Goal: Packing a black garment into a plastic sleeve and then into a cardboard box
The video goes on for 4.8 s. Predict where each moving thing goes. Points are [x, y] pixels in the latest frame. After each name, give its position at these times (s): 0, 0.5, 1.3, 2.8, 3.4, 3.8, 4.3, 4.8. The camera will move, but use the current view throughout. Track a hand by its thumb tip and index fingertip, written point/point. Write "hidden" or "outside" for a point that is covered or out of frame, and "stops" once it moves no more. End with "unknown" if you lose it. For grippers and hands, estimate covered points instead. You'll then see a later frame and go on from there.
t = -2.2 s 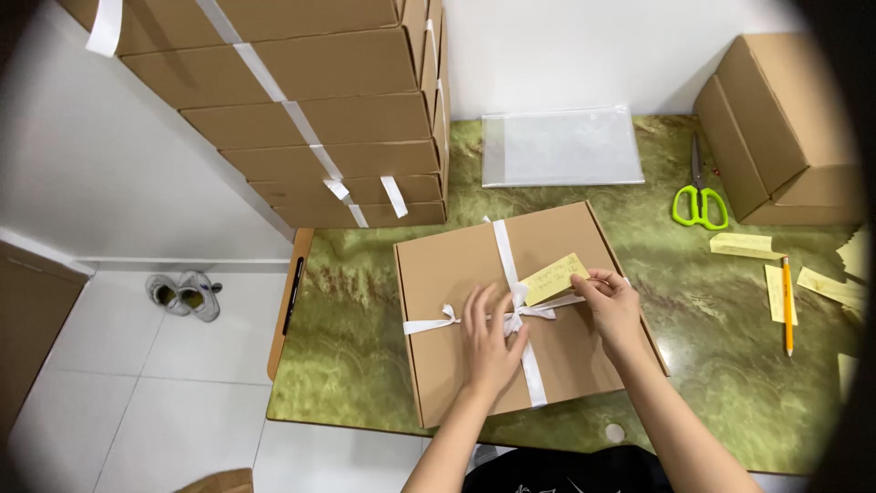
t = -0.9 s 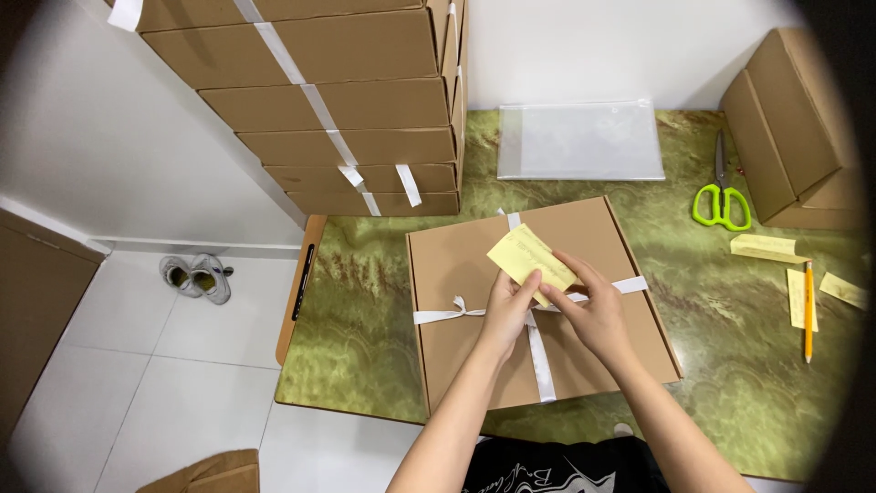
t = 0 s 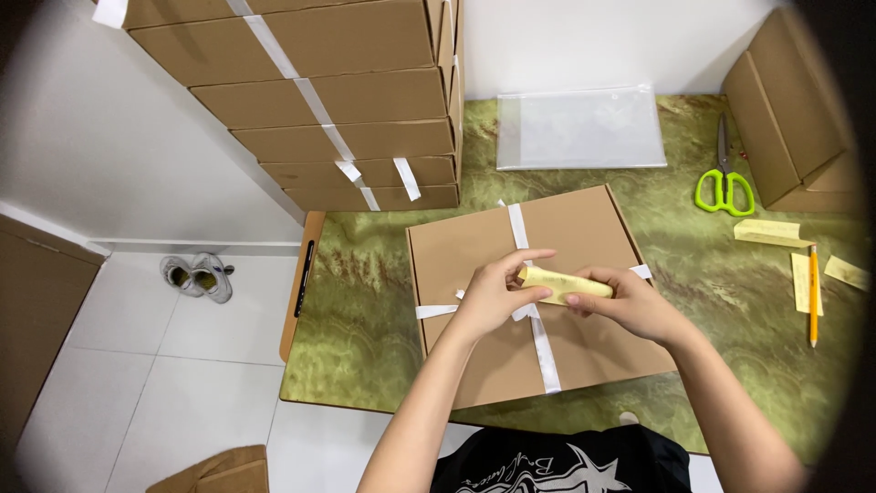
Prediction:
yellow paper note: [564, 285] [568, 280] [574, 295] [569, 312] [570, 319] [568, 328] [611, 345] [682, 328]
left hand: [548, 298]/[547, 251] [554, 295]/[555, 264] [559, 295]/[560, 276] [555, 304]/[553, 291] [553, 307]/[552, 300] [553, 316]/[555, 314] [591, 328]/[585, 327] [654, 303]/[642, 306]
right hand: [570, 303]/[564, 292] [591, 291]/[588, 262] [587, 296]/[583, 277] [571, 303]/[564, 300] [563, 310]/[561, 311] [563, 318]/[562, 318] [633, 337]/[634, 337] [726, 319]/[732, 321]

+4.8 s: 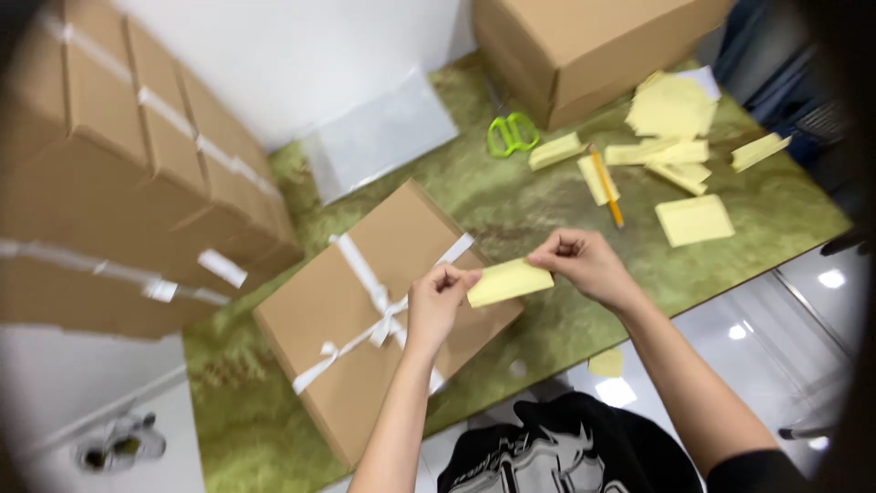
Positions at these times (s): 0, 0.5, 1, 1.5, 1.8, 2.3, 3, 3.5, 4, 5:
yellow paper note: [509, 282] [664, 232] [694, 220] [670, 245] stops
white ribbon: [387, 319] [387, 319] [387, 319] [387, 319] [391, 323] [394, 322] [370, 337] [384, 325] [401, 306] [421, 286]
left hand: [476, 275]/[470, 282] [618, 249]/[612, 253] [545, 233]/[547, 233] [402, 321]/[402, 320] [388, 357]/[387, 355] [401, 336]/[396, 340] [323, 411]/[328, 410] [346, 389]/[349, 384] [389, 296]/[384, 283] [413, 280]/[407, 285]
right hand: [530, 260]/[535, 259] [673, 230]/[676, 230] [707, 221]/[730, 208] [511, 248]/[508, 243] [411, 325]/[404, 310] [414, 320]/[417, 316] [435, 299]/[449, 270] [428, 335]/[422, 310] [564, 242]/[564, 224] [520, 308]/[529, 293]

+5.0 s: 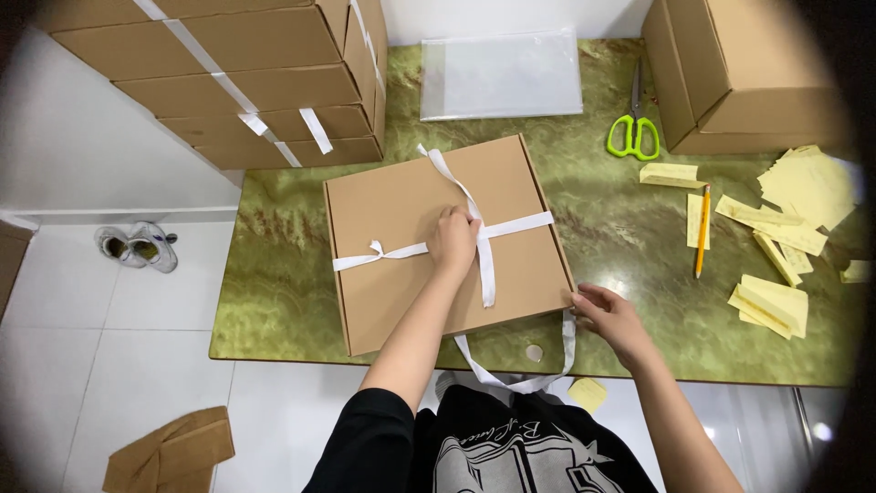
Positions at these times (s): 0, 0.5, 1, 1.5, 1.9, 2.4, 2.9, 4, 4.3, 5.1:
white ribbon: [479, 233] [425, 239] [394, 232] [440, 207] [484, 171] [371, 227] [423, 267] [260, 439] outside outside
flat cardboard box: [446, 242] [448, 235] [461, 225] [525, 269] [524, 286] [583, 249] [585, 187] [490, 189] [445, 204] [445, 204]
left hand: [477, 222]/[468, 224] [400, 186]/[399, 184] [402, 231]/[383, 205] [430, 214]/[427, 221] [487, 178]/[502, 155] [331, 210]/[295, 214] [466, 264]/[438, 235] [283, 484]/[261, 489] outside outside
right hand: [568, 295]/[579, 288] [564, 273]/[575, 286] [578, 241]/[571, 253] [676, 252]/[666, 263] [677, 254]/[665, 264] [755, 256]/[747, 254] [735, 229]/[716, 227] [581, 268]/[586, 287] [572, 329]/[595, 305] outside

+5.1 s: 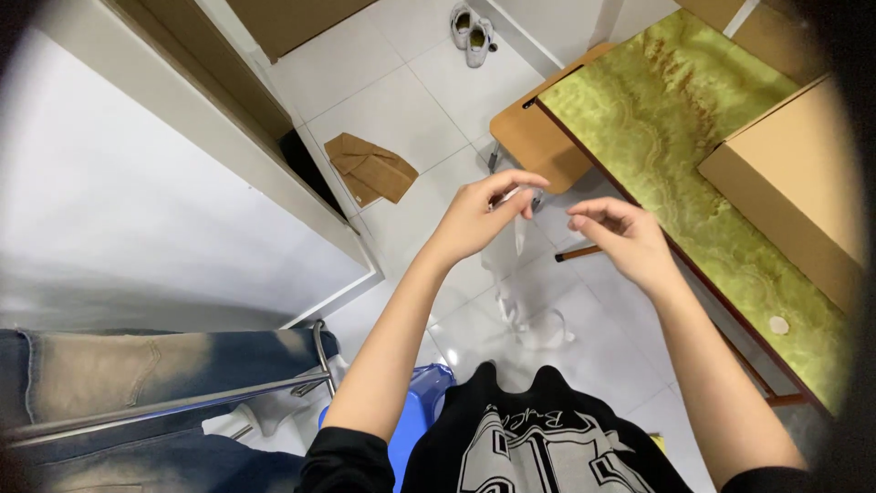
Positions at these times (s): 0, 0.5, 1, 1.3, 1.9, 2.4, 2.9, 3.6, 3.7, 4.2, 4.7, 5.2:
white ribbon: [512, 246] [547, 193] [585, 213] [591, 202] [575, 224] [569, 231] [570, 218] [583, 200] [582, 203] [565, 189] [548, 181] [560, 178]
left hand: [528, 192]/[547, 182] [531, 225]/[542, 166] [424, 254]/[427, 258] [392, 260]/[406, 253] [349, 221]/[362, 231] [370, 182]/[367, 182] [452, 241]/[456, 207] [549, 233]/[555, 232] [557, 221]/[568, 218] [554, 192]/[559, 199] [528, 179]/[533, 190] [515, 203]/[545, 162]
right hand: [574, 222]/[569, 210] [592, 172]/[583, 171] [741, 165]/[725, 162] [781, 141]/[759, 142] [815, 153]/[756, 159] [804, 158]/[785, 143] [608, 150]/[598, 146] [645, 128]/[643, 118] [625, 142]/[622, 134] [580, 185]/[581, 222] [580, 192]/[561, 200] [565, 182]/[539, 149]

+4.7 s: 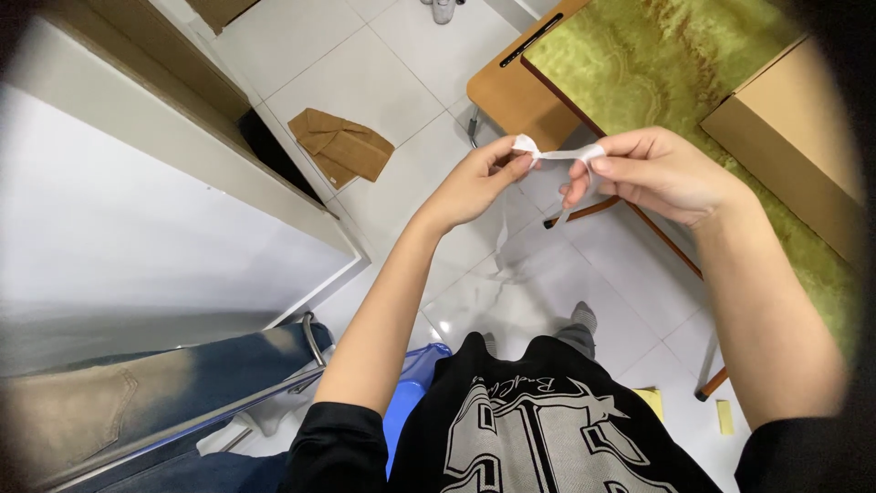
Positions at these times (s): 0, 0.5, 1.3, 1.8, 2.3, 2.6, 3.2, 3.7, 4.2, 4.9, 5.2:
white ribbon: [554, 156] [569, 153] [600, 141] [559, 200] [500, 178] [510, 191] [624, 151] [571, 226] [658, 207] outside outside
left hand: [531, 156]/[537, 167] [516, 183]/[548, 133] [571, 198]/[581, 197] [595, 187]/[616, 198] [472, 63]/[507, 52] [430, 108]/[459, 97] [582, 222]/[620, 244] [621, 204]/[639, 212] [715, 213]/[727, 209] outside outside
right hand: [594, 167]/[571, 178] [582, 159]/[546, 121] [624, 97]/[613, 31] [585, 167]/[564, 168] [535, 246]/[509, 252] [569, 249]/[546, 236] [635, 74]/[618, 30] [555, 215]/[540, 214] [651, 226]/[627, 221] outside outside

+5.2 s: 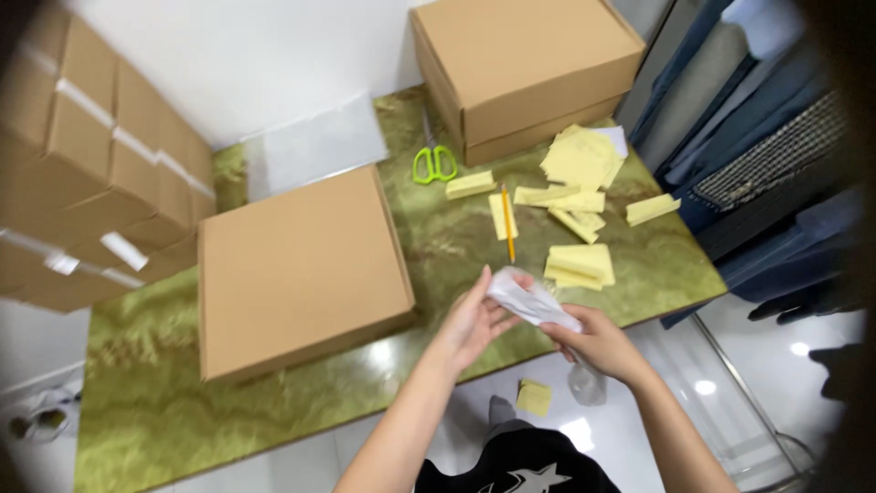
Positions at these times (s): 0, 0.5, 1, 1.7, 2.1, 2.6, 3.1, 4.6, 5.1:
white ribbon: [541, 310] [636, 210] [624, 230] hidden hidden hidden hidden hidden hidden
flat cardboard box: [301, 271] [301, 271] [301, 271] [301, 286] [283, 352] [253, 387] [239, 371] [130, 376] [130, 376]
black garment in plastic sleeve: hidden hidden hidden hidden hidden hidden hidden [238, 338] [191, 332]
left hand: [489, 271]/[514, 277] [508, 197]/[538, 205] [411, 304]/[438, 306] [292, 430]/[305, 429] [246, 474]/[286, 452] [264, 489]/[291, 479] [163, 449]/[163, 453] [193, 430]/[154, 392] [83, 388]/[33, 384]
right hand: [545, 330]/[551, 338] [626, 223]/[638, 223] [537, 246]/[540, 229] [400, 294]/[400, 276] [398, 332]/[394, 311] [358, 317]/[354, 301] [361, 307]/[371, 307] [347, 314]/[318, 288] [274, 270]/[265, 225]

